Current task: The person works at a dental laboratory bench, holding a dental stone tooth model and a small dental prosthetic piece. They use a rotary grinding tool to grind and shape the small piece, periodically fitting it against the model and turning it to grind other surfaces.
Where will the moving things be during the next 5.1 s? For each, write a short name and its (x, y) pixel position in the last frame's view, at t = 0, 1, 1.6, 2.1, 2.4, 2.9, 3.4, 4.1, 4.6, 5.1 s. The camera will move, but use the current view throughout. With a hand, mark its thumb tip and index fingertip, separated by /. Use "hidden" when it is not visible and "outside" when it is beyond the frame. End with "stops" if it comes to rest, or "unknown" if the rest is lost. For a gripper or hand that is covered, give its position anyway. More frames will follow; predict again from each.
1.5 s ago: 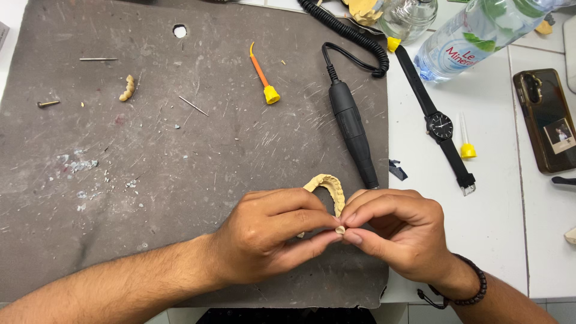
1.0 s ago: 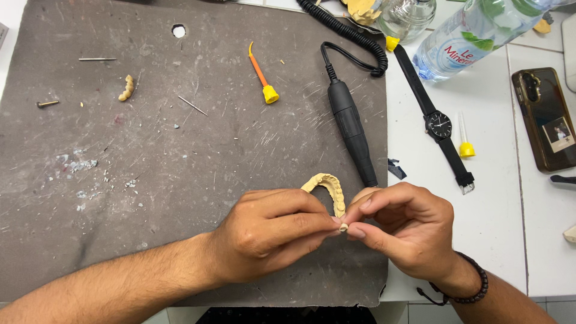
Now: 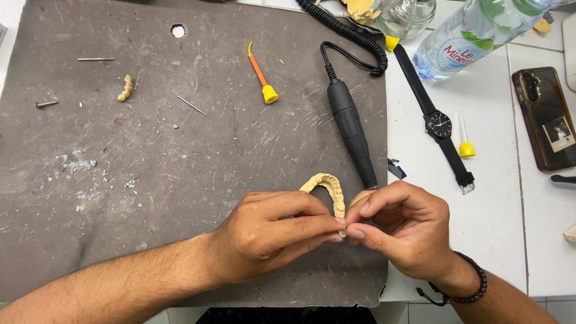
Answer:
small ivory dental crown: (342, 233) (344, 245) (331, 239) (336, 245) stops
black rotary grinding handpiece with coiled cord: (351, 131) (382, 140) (470, 226) (465, 256) (435, 273) (428, 272) stops
left hand: (333, 243)/(342, 225) (338, 252)/(339, 236) (330, 244)/(316, 236) (334, 249)/(322, 241) (334, 253)/(322, 244) (331, 255)/(319, 244) (333, 253)/(321, 244) stops
right hand: (359, 226)/(365, 211) (397, 154)/(375, 155) (416, 252)/(427, 216) (398, 274)/(401, 245) (370, 269)/(394, 253) (367, 269)/(387, 250) (366, 265)/(381, 246) stops

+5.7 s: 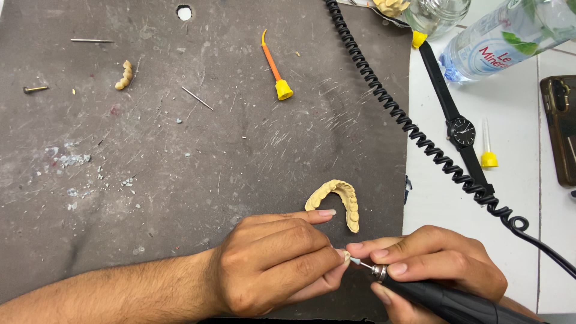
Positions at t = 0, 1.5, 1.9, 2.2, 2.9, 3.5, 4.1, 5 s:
small ivory dental crown: (346, 257) (356, 260) (355, 259) (355, 256) (355, 257) (356, 241) (353, 250) (349, 243)
black rotary grinding handpiece with coiled cord: (456, 303) (442, 284) (443, 284) (442, 281) (440, 277) (442, 271) (494, 273) (475, 291)
left hand: (346, 270)/(339, 255) (346, 270)/(347, 253) (346, 270)/(348, 254) (344, 266)/(345, 249) (348, 272)/(346, 256) (346, 248)/(353, 241) (341, 256)/(351, 246) (339, 248)/(349, 238)
right hand: (375, 276)/(396, 261) (368, 269)/(401, 241) (366, 267)/(399, 240) (364, 268)/(398, 236) (366, 261)/(390, 229) (367, 247)/(406, 215) (398, 255)/(410, 231) (374, 262)/(388, 241)

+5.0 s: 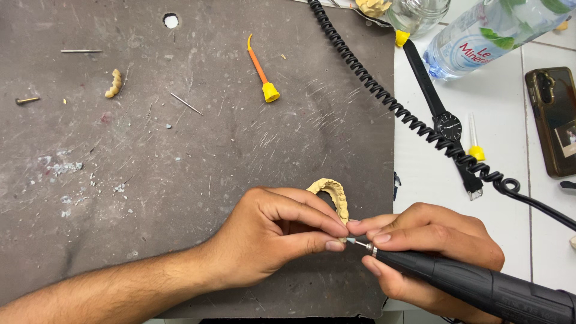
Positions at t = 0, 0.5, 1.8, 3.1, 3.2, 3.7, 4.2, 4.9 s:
small ivory dental crown: (343, 240) (342, 241) (342, 241) (346, 284) (347, 296) (346, 290) stops
black rotary grinding handpiece with coiled cord: (466, 283) (463, 283) (466, 284) (491, 260) (489, 259) (485, 259) (485, 264) (481, 265)
left hand: (333, 246)/(342, 236) (331, 246)/(342, 237) (331, 247)/(341, 239) (333, 282)/(344, 281) (332, 296)/(341, 289) (330, 300)/(338, 294) (330, 282)/(340, 275) (329, 283)/(341, 278)
right hand: (368, 258)/(381, 237) (361, 257)/(373, 236) (362, 257)/(375, 236) (388, 231)/(397, 213) (386, 232)/(395, 212) (385, 232)/(393, 212) (386, 243)/(394, 218) (383, 245)/(393, 221)

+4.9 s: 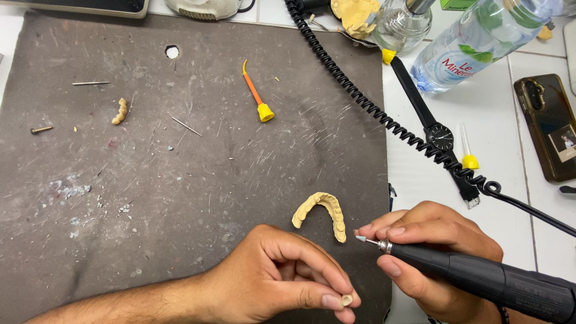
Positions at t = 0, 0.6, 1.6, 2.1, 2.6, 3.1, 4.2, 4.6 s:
small ivory dental crown: (347, 300) (346, 290) (319, 193) (320, 205) (317, 206) hidden (332, 224) (334, 226)
yellow horseshoe-shaped dental stone model: (326, 203) (326, 203) (327, 206) (325, 218) (325, 217) (324, 215) (355, 240) (355, 243)
black rotary grinding handpiece with coiled cord: (477, 274) (485, 268) (356, 155) stops
left hand: (330, 298)/(342, 292) (331, 291)/(344, 282) (309, 199)/(318, 188) (310, 221)/(314, 212) (309, 228)/(311, 218) (303, 224)/(312, 207) (331, 248)/(324, 219) (330, 250)/(327, 221)
right hand: (384, 257)/(392, 232) (404, 247)/(398, 241) (329, 208)/(333, 192) (324, 225)/(333, 210) (326, 225)/(332, 211) (347, 230)/(329, 206) (337, 243)/(348, 216) (334, 245)/(354, 215)

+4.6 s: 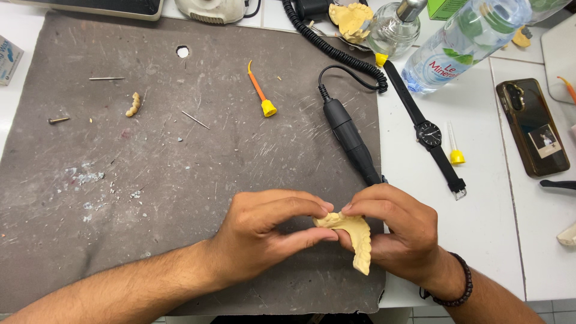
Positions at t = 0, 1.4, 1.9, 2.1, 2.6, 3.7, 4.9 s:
yellow horseshoe-shaped dental stone model: (351, 229) (341, 239) stops
left hand: (327, 239)/(325, 211) (330, 253)/(330, 220) (326, 256)/(335, 240) (325, 257)/(331, 240) (328, 259)/(333, 239) (327, 257)/(331, 239) (325, 254)/(328, 234)
right hand: (331, 236)/(350, 207) (339, 242)/(358, 222) (335, 247)/(348, 229) (334, 248)/(346, 232) (334, 247)/(341, 231) (333, 241)/(345, 229) (334, 237)/(342, 226)

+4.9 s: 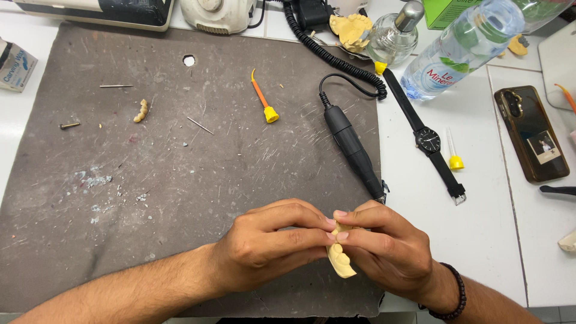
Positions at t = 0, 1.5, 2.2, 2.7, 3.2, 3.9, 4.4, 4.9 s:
small ivory dental crown: hidden (340, 220) (343, 221) (343, 223) (342, 224) hidden hidden (325, 208)
yellow horseshoe-shaped dental stone model: (339, 244) (359, 227) (345, 227) (343, 224) (342, 225) (328, 224) (331, 219) (323, 205)
left hand: (326, 258)/(329, 238) (332, 245)/(338, 215) (316, 230)/(343, 210) (315, 226)/(341, 211) (315, 226)/(339, 209) (314, 234)/(327, 220) (308, 238)/(318, 224) (314, 213)/(313, 207)
right hand: (335, 242)/(343, 231) (340, 239)/(365, 198) (343, 242)/(354, 217) (339, 240)/(347, 218) (337, 243)/(354, 216) (330, 243)/(335, 217) (328, 237)/(344, 211) (323, 220)/(333, 205)

